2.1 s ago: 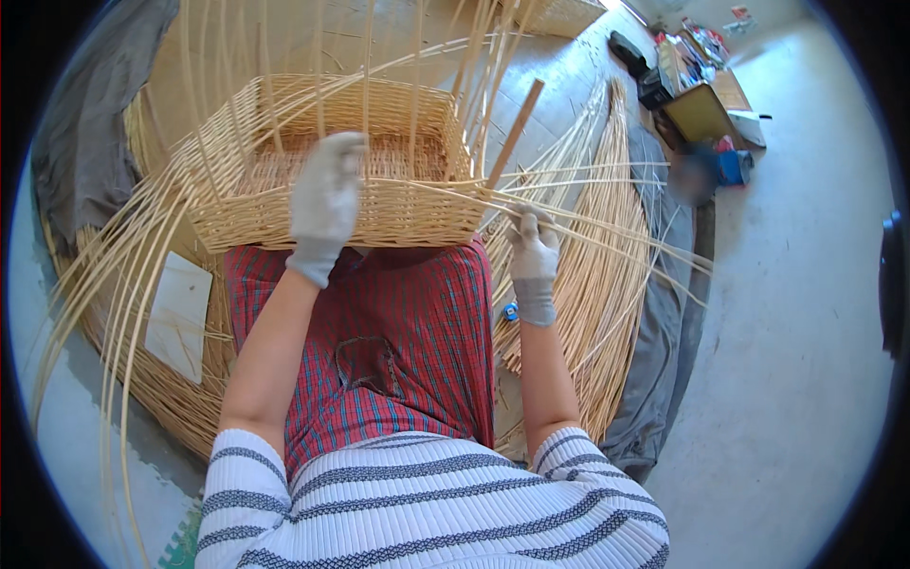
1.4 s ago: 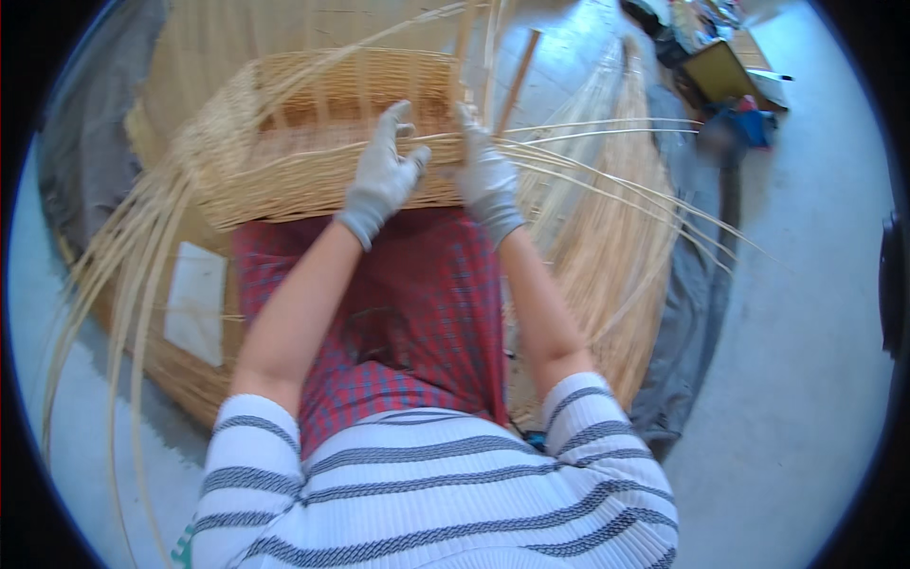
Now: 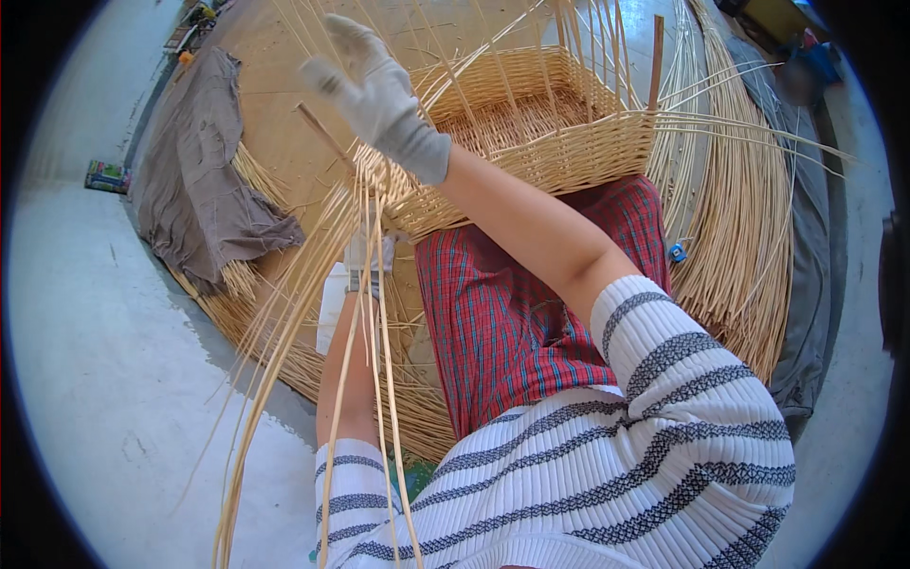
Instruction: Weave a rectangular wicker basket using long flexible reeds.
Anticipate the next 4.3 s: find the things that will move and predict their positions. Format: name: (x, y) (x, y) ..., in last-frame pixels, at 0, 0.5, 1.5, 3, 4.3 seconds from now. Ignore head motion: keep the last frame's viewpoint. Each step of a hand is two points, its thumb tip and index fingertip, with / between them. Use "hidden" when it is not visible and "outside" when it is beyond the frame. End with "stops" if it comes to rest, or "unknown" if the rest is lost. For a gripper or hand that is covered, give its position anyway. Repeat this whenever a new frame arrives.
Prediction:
rectangular wicker basket with protruding reeds: (509, 139) (503, 136) (489, 131) (494, 132) (511, 136)
left hand: (397, 231)/(372, 203) (400, 227)/(377, 201) (433, 163)/(424, 154) (600, 108)/(595, 112) (611, 120)/(595, 91)
right hand: (304, 96)/(330, 70) (513, 146)/(513, 142) (577, 139)/(572, 135) (678, 90)/(685, 79) (644, 96)/(638, 75)

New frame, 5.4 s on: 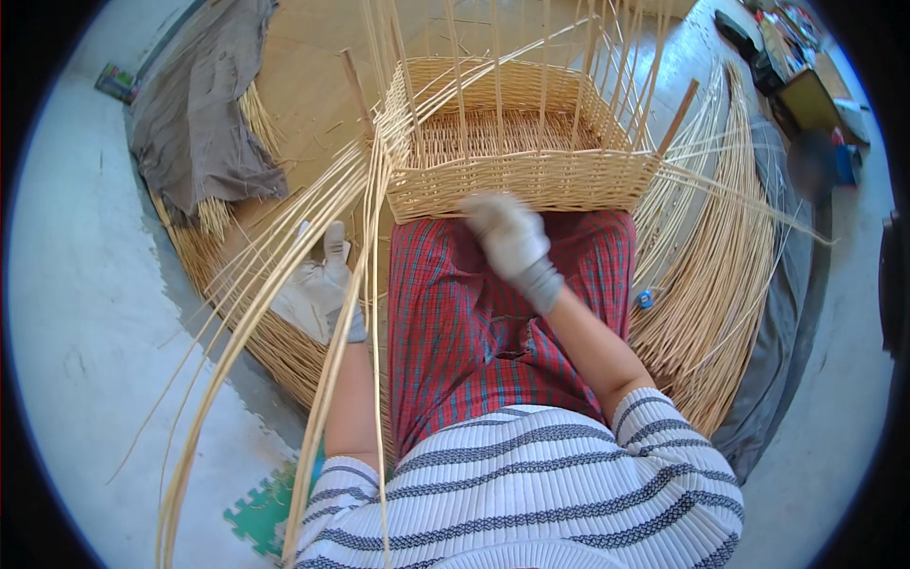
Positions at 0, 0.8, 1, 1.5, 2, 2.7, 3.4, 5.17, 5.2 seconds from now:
rectangular wicker basket with protruding reeds: (509, 142) (522, 143) (513, 137) (495, 138) (487, 135) (500, 135) (498, 133) (503, 140) (504, 140)
left hand: (330, 227)/(327, 222) (354, 205)/(356, 160) (299, 217)/(311, 191) (401, 185)/(375, 169) (414, 173)/(403, 165) (398, 177)/(392, 172) (454, 147)/(455, 160) (525, 143)/(519, 157) (521, 135)/(513, 144)
right hand: (498, 218)/(488, 200) (375, 393)/(389, 365) (506, 221)/(501, 242) (529, 152)/(530, 142) (450, 108)/(441, 92) (547, 147)/(547, 138) (462, 40)/outside (657, 162)/(653, 155) (664, 172)/(663, 165)

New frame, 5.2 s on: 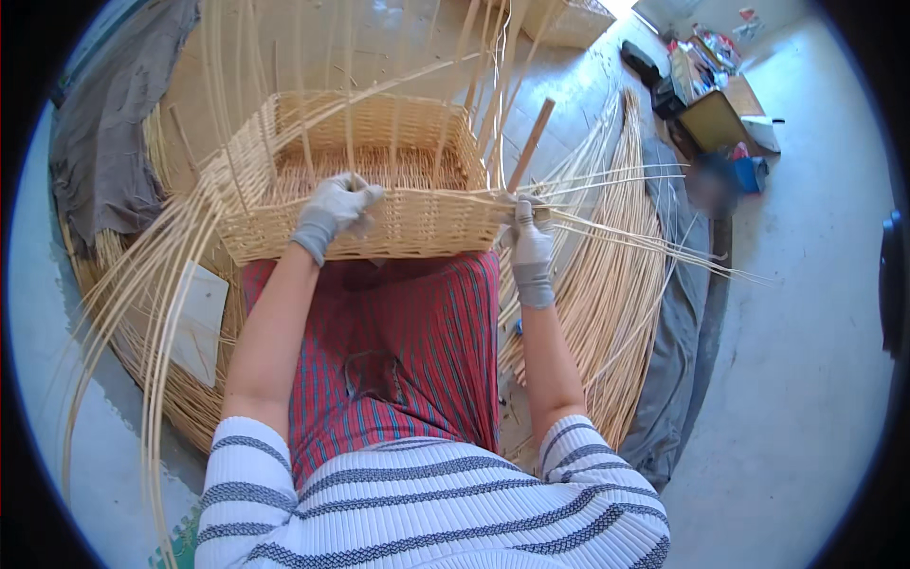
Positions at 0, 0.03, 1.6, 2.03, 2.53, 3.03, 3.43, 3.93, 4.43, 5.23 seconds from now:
left hand: (377, 181)/(372, 196) (370, 174)/(364, 183) (209, 280)/(221, 250) (222, 280)/(229, 255) (297, 185)/(295, 190) (306, 174)/(301, 199) (361, 178)/(357, 190) (370, 170)/(345, 183) (428, 175)/(416, 188) (454, 209)/(483, 174)
right hand: (518, 192)/(514, 185) (526, 201)/(525, 195) (246, 409)/(231, 398) (403, 160)/(410, 151) (292, 82)/(282, 44) (402, 171)/(388, 168) (401, 148)/(403, 125) (469, 188)/(463, 181) (475, 135)/(483, 117) (536, 97)/(538, 60)

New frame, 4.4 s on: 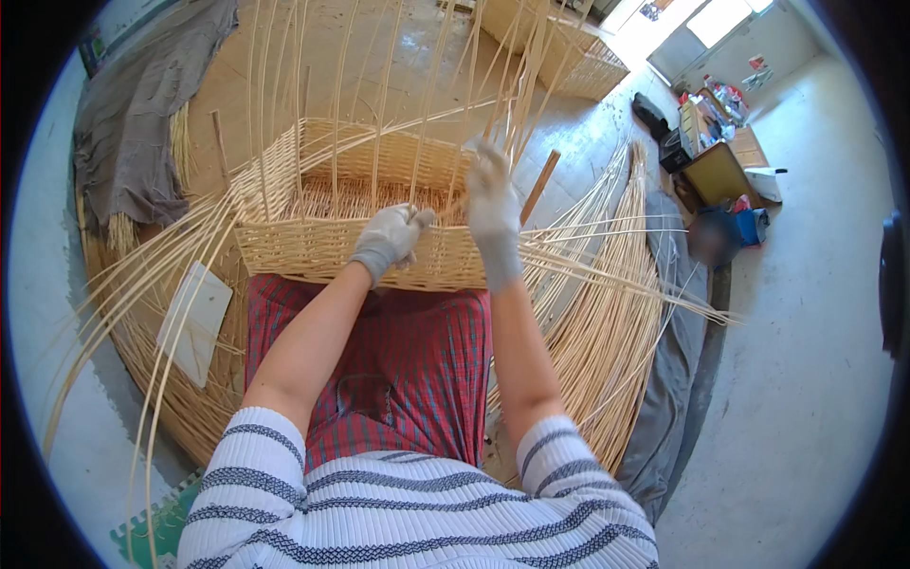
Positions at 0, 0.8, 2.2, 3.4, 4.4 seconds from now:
left hand: (433, 213)/(421, 224) (454, 248)/(485, 217) (489, 242)/(501, 207) (211, 264)/(207, 250) (235, 251)/(224, 230)
right hand: (480, 179)/(489, 163) (538, 147)/(543, 112) (448, 265)/(441, 232) (345, 275)/(340, 262) (389, 220)/(388, 213)

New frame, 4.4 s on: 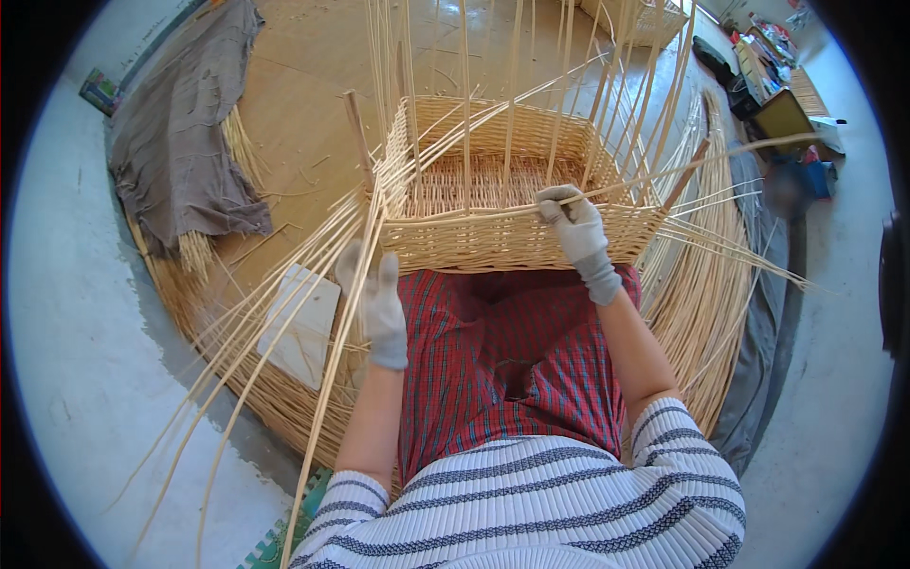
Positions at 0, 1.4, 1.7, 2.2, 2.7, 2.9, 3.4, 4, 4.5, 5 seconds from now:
left hand: (390, 261)/(358, 236) (410, 240)/(384, 223) (475, 201)/(468, 208) (455, 190)/(448, 179) (528, 188)/(522, 197) (540, 185)/(536, 171) (586, 186)/(572, 184) (614, 188)/(590, 179) (375, 219)/(360, 212) (406, 244)/(370, 205)
right hand: (544, 204)/(541, 196) (558, 156)/(547, 144) (521, 136)/(520, 119) (608, 207)/(606, 201) (604, 133)/(607, 102) (647, 220)/(639, 212) (654, 150)/(669, 121) (677, 216)/(665, 215) (527, 250)/(527, 223) (402, 124)/(466, 131)

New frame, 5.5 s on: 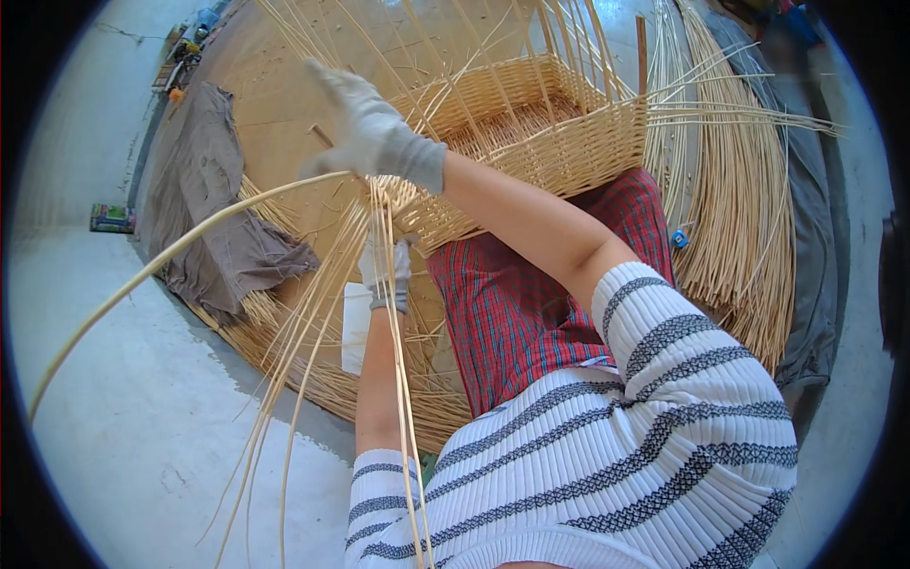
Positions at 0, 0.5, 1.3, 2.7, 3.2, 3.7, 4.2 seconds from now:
rectangular wicker basket with protruding reeds: (509, 149) (508, 150) (496, 145) stops
left hand: (408, 237)/(380, 214) (412, 243)/(377, 216) (420, 173)/(425, 185) (492, 122)/(480, 123) (541, 125)/(526, 127) (594, 144)/(612, 105) (379, 254)/(374, 255)
right hand: (310, 142)/(330, 84) (483, 147)/(482, 160) (405, 91)/(389, 61) (631, 128)/(628, 121) (671, 114)/(670, 105) (651, 76)/(650, 45) (534, 213)/(524, 208)

